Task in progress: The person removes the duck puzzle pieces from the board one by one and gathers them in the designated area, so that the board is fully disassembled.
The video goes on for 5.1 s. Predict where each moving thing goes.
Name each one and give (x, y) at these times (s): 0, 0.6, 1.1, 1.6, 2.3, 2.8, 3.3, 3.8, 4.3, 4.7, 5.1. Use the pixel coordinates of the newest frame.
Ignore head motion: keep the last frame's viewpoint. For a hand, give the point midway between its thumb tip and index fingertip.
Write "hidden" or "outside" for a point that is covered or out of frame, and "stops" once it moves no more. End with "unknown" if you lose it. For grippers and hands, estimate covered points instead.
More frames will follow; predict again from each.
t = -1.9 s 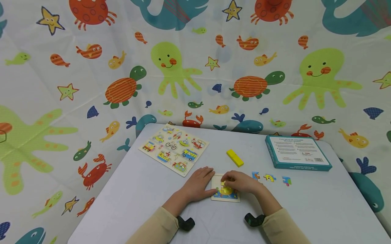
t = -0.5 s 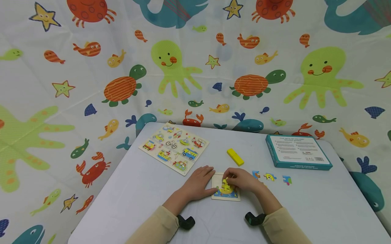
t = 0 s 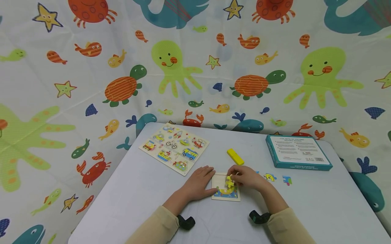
yellow duck-body jigsaw piece: (230, 182) (247, 175) (265, 179) (276, 186) (277, 189) stops
right hand: (226, 177) (243, 170) (263, 174) (274, 180) (273, 185) (274, 184) (267, 179) (244, 177) (231, 181) (228, 183) (228, 184)

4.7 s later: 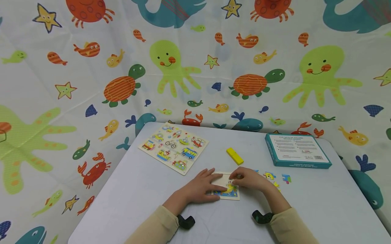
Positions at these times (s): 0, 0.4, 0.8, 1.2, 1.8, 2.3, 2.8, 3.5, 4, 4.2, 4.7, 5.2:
yellow jigsaw piece with red and white edge: (232, 186) (232, 186) (232, 186) (232, 185) (235, 180) (251, 175) (268, 175) (288, 185) (293, 192) stops
right hand: (228, 182) (227, 183) (227, 182) (228, 182) (232, 176) (249, 171) (265, 171) (285, 181) (289, 188) (289, 188) (289, 187) (284, 179)

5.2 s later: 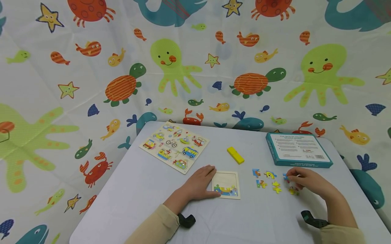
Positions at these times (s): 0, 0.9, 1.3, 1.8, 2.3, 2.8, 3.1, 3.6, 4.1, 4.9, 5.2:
blue and green corner jigsaw piece: (218, 190) (218, 190) (218, 190) (218, 190) (218, 190) (217, 190) (218, 190) (218, 189) (220, 188) (241, 182) (252, 183)
right hand: (284, 178) (237, 174) (221, 180) (215, 184) (214, 186) (214, 187) (214, 187) (215, 186) (216, 183) (238, 177) (249, 179)

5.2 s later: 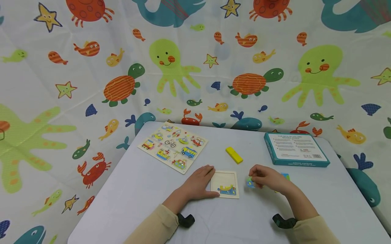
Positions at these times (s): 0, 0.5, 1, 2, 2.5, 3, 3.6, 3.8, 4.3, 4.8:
blue and green corner jigsaw piece: (250, 182) (262, 190) (263, 197) stops
right hand: (248, 179) (259, 185) (260, 192) (260, 192) (256, 186) (237, 180) (222, 183) (220, 185) (218, 188) (218, 190)

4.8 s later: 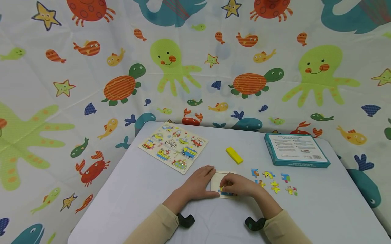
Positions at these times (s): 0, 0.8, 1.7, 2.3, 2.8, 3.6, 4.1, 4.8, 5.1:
yellow and blue edge jigsaw piece: (224, 190) (225, 191) (231, 186) (255, 184) (274, 189) (279, 197) (280, 198) (285, 201) (285, 201)
right hand: (218, 190) (220, 189) (227, 184) (251, 181) (271, 185) (275, 194) (276, 195) (262, 178) (247, 178)

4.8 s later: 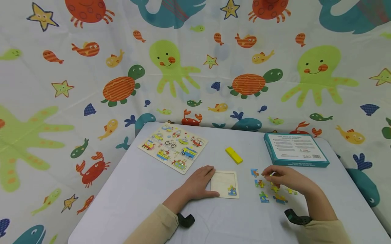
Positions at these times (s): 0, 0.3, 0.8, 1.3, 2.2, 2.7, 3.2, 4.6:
right hand: (261, 178) (247, 177) (230, 181) (227, 187) (227, 190) (227, 188) stops

